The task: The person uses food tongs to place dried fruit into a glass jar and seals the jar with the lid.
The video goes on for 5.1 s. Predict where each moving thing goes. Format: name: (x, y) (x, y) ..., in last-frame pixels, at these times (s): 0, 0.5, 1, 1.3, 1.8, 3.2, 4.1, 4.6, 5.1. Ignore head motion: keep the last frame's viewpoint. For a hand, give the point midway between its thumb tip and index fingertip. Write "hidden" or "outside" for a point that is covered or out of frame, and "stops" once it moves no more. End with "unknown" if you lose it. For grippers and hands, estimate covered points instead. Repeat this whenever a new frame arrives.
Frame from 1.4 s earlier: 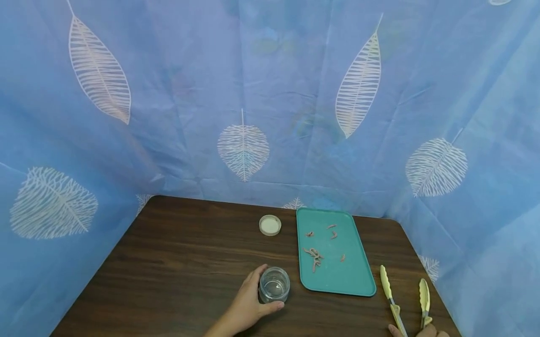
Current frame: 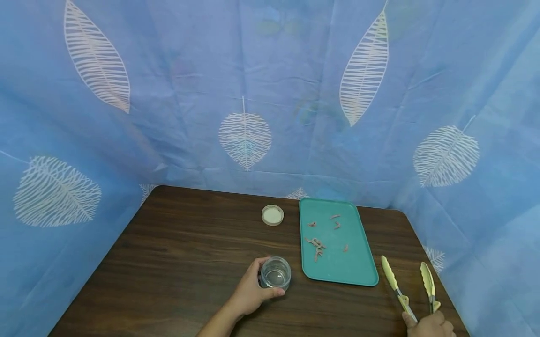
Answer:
yellow-tipped metal food tongs: (405, 291) (400, 285) (369, 273) (365, 273) (364, 273) (350, 273) (334, 281) (319, 292) (315, 296)
small pink dried fruit piece: (346, 248) (346, 248) (346, 248) (346, 248) (347, 246) (330, 241) (309, 246) (288, 258) (282, 263)

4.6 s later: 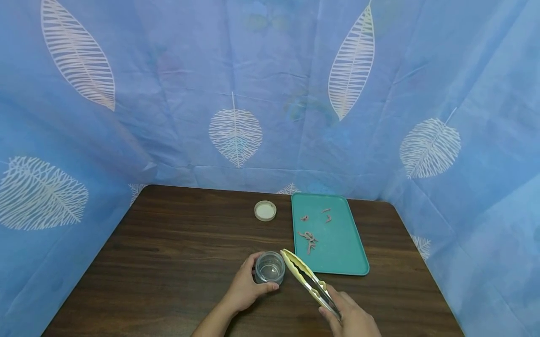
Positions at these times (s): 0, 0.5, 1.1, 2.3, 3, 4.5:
yellow-tipped metal food tongs: (312, 284) (309, 288) (309, 288) (335, 278) (331, 279) (326, 275)
small pink dried fruit piece: (282, 252) (276, 257) (270, 272) stops
right hand: (328, 297) (324, 300) (325, 298) (346, 287) (342, 291) (338, 292)

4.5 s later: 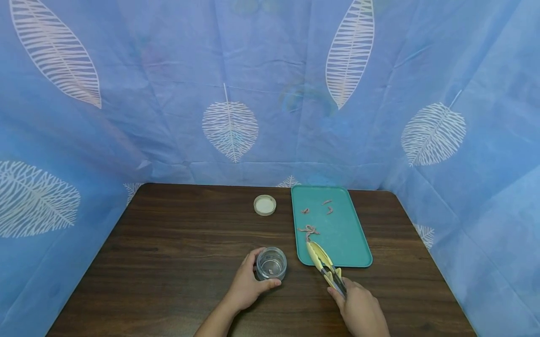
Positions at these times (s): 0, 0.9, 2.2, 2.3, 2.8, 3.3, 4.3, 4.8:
yellow-tipped metal food tongs: (328, 270) (333, 270) (335, 272) (336, 272) (332, 271) (322, 276) (316, 290) (324, 284)
pink dried fruit strip: (309, 239) (309, 238) (309, 240) (310, 239) (304, 235) (288, 238) (273, 257) (274, 269)
right hand: (341, 286) (345, 285) (348, 285) (349, 285) (345, 284) (334, 290) (325, 304) (334, 293)

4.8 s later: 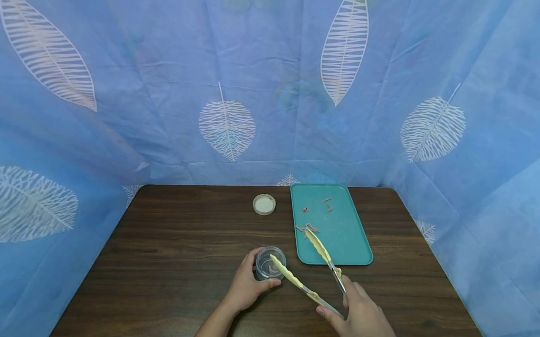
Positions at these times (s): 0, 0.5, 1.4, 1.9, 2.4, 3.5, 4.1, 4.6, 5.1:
yellow-tipped metal food tongs: (323, 283) (326, 272) (328, 263) (326, 259) (330, 261) (333, 263) (321, 273) (317, 283) (315, 286)
pink dried fruit strip: (300, 228) (300, 228) (300, 228) (301, 230) (302, 232) (298, 233) (279, 244) (272, 258) hidden
right hand: (333, 292) (338, 283) (340, 272) (339, 272) (345, 273) (345, 274) (334, 285) (329, 295) (327, 296)

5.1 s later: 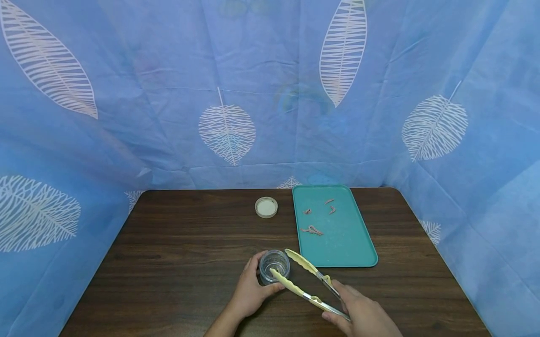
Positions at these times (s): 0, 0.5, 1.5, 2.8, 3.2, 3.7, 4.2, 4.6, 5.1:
yellow-tipped metal food tongs: (319, 289) (322, 275) (338, 264) (335, 263) (335, 263) (334, 264) (323, 269) (318, 279) (320, 291)
pink dried fruit strip: (306, 230) (306, 230) (306, 230) (305, 232) (306, 231) (304, 229) (285, 233) (275, 242) (275, 257)
right hand: (331, 299) (334, 285) (350, 271) (347, 274) (348, 273) (347, 273) (335, 280) (329, 290) (332, 304)

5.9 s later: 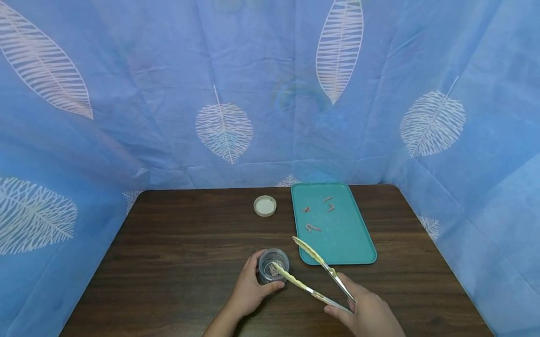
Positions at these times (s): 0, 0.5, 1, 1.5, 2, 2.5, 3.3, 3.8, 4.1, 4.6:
yellow-tipped metal food tongs: (323, 283) (329, 268) (343, 255) (344, 254) (342, 256) (338, 255) (336, 256) stops
right hand: (336, 290) (341, 276) (356, 263) (356, 265) (354, 266) (351, 264) (350, 267) stops

